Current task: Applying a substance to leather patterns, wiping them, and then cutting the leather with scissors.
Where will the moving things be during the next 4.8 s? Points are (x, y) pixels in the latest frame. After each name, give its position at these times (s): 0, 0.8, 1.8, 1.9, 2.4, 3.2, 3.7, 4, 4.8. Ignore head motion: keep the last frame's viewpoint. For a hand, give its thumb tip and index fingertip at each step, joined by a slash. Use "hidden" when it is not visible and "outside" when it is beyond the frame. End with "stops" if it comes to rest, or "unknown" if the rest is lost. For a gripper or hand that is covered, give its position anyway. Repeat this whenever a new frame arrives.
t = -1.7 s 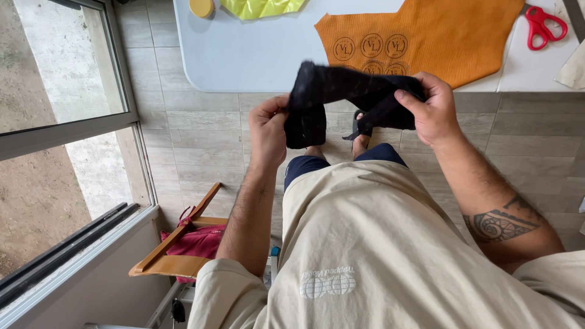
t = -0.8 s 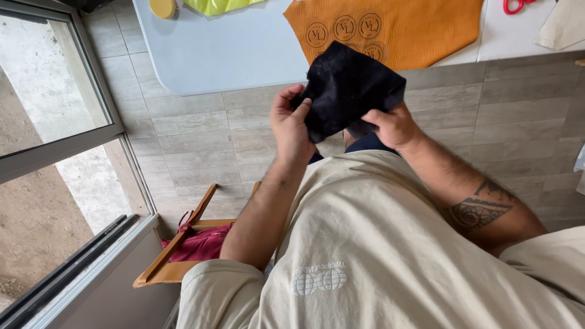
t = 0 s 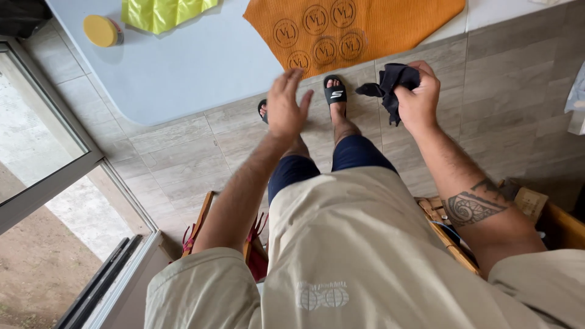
black cloth: (393, 87) (373, 40) (381, 47) (363, 55) (371, 42) (364, 42) (362, 40) (365, 46) (375, 50)
left hand: (310, 88)/(303, 70) (284, 37)/(272, 15) (272, 35)/(269, 15) (272, 36)/(267, 14) (269, 37)/(265, 17) (269, 36)/(267, 18) (268, 36)/(265, 17) (271, 39)/(267, 20) (267, 38)/(269, 29)
right hand: (399, 80)/(398, 75) (344, 51)/(336, 48) (349, 54)/(344, 45) (325, 67)/(320, 61) (336, 48)/(331, 36) (327, 50)/(322, 38) (321, 54)/(318, 44) (328, 56)/(322, 48) (337, 55)/(337, 45)

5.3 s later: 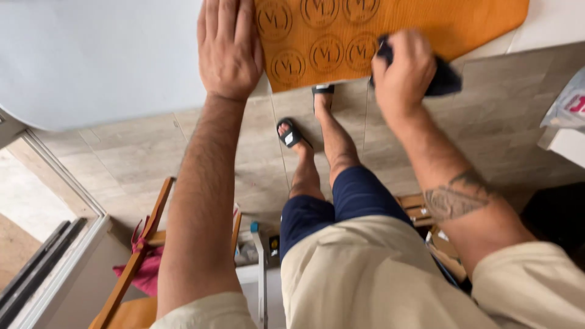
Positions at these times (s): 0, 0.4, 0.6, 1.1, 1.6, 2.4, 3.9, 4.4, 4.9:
black cloth: (437, 75) (373, 37) (426, 55) outside (407, 60) (432, 37) (473, 79) (500, 117) outside
left hand: (253, 27)/outside (250, 22)/outside (249, 18)/outside (249, 18)/outside (246, 20)/outside (246, 14)/outside (244, 16)/outside outside (266, 63)/(237, 40)
right hand: (382, 55)/(392, 48) (317, 48)/(317, 34) (373, 39)/(376, 28) outside (353, 59)/(351, 39) (376, 22)/(377, 14) (427, 44)/(443, 37) (525, 96)/(558, 96) outside

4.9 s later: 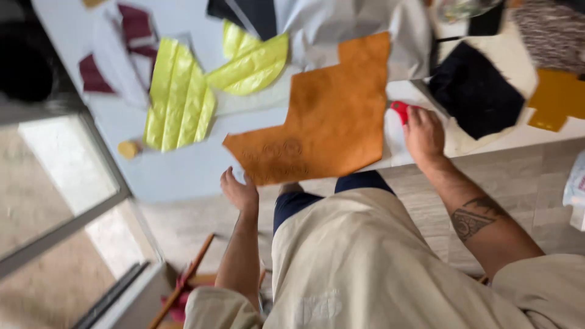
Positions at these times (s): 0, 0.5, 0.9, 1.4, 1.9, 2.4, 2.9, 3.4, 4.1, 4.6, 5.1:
large orange leather sheet: (329, 119) (335, 116) (343, 113) (368, 156) (263, 201) (202, 271) (238, 319) outside (219, 175) (286, 117) (292, 132)
red-handled scissors: (399, 111) (404, 111) (423, 172) (403, 195) (306, 201) (145, 272) outside outside (247, 171) (334, 174) (342, 195)
left hand: (246, 175)/(231, 167) (243, 160)/(233, 144) (265, 150)/(263, 149) (284, 221)/(294, 223) (142, 312)/(150, 306) outside outside outside (156, 290)/(150, 250) (247, 172)/(241, 154) (296, 186)/(291, 188)
right hand: (406, 126)/(408, 106) (409, 129)/(416, 114) (425, 198)/(425, 180) (410, 181)/(403, 188) (311, 212)/(287, 207) (145, 300)/(140, 298) outside outside (215, 208)/(210, 180) (308, 190)/(319, 179) (339, 213)/(338, 204)

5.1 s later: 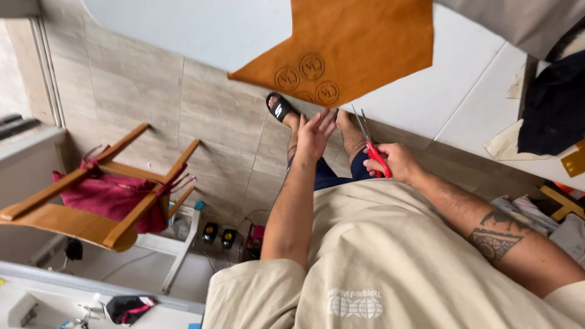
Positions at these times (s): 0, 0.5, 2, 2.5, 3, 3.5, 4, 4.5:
large orange leather sheet: (352, 46) (354, 56) (355, 57) (353, 49) (347, 43) (344, 41) (338, 23) (337, 1)
red-handled scissors: (371, 149) (352, 120) (344, 108) (338, 102) (326, 95) (316, 85) (305, 74) (286, 72)
left hand: (321, 113)/(304, 113) (326, 110)/(299, 112) (332, 109)/(300, 112) (329, 112)/(297, 114) (322, 116)/(289, 116) (317, 118)/(283, 117) (313, 117)/(278, 115) (305, 118)/(268, 116)
right hand: (365, 166)/(365, 155) (343, 132)/(349, 142) (334, 122)/(343, 128) (327, 114)/(342, 124) (317, 112)/(332, 117) (317, 106)/(328, 108) (309, 96)/(321, 97) (287, 93)/(301, 90)

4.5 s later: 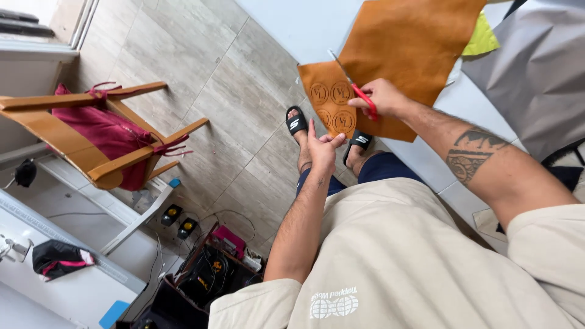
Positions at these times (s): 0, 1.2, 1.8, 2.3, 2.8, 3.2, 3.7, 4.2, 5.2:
large orange leather sheet: (407, 57) (397, 58) (409, 260) outside outside outside outside hidden hidden
red-handled scissors: (356, 89) (439, 81) (450, 281) outside outside outside outside outside outside
small orange leather piece with stamped logos: hidden (266, 149) (293, 161) (407, 232) outside outside outside outside outside
left hand: (343, 134)/(310, 120) (260, 156)/(239, 139) (283, 155)/(291, 146) (386, 228)/(392, 228) outside outside outside outside outside
right hand: (349, 105)/(360, 108) (425, 99)/(441, 87) (428, 287)/(442, 264) outside outside outside outside outside outside/(322, 325)

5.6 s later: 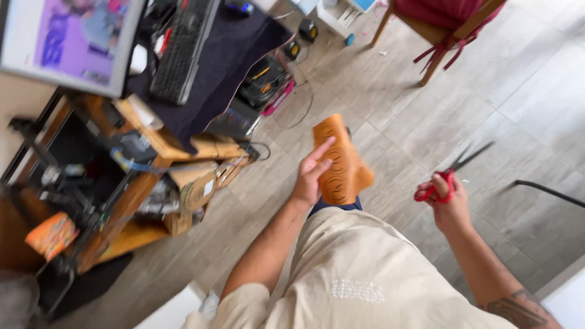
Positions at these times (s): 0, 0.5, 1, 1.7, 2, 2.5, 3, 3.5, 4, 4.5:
red-handled scissors: (446, 177) (408, 1) outside outside outside outside outside outside outside outside
small orange leather piece with stamped logos: (340, 163) outside outside outside outside outside outside outside outside outside
left hand: (335, 163)/(337, 139) outside outside outside outside outside outside outside outside outside
right hand: (434, 175)/(434, 174) (386, 12)/outside outside outside outside outside outside outside outside outside

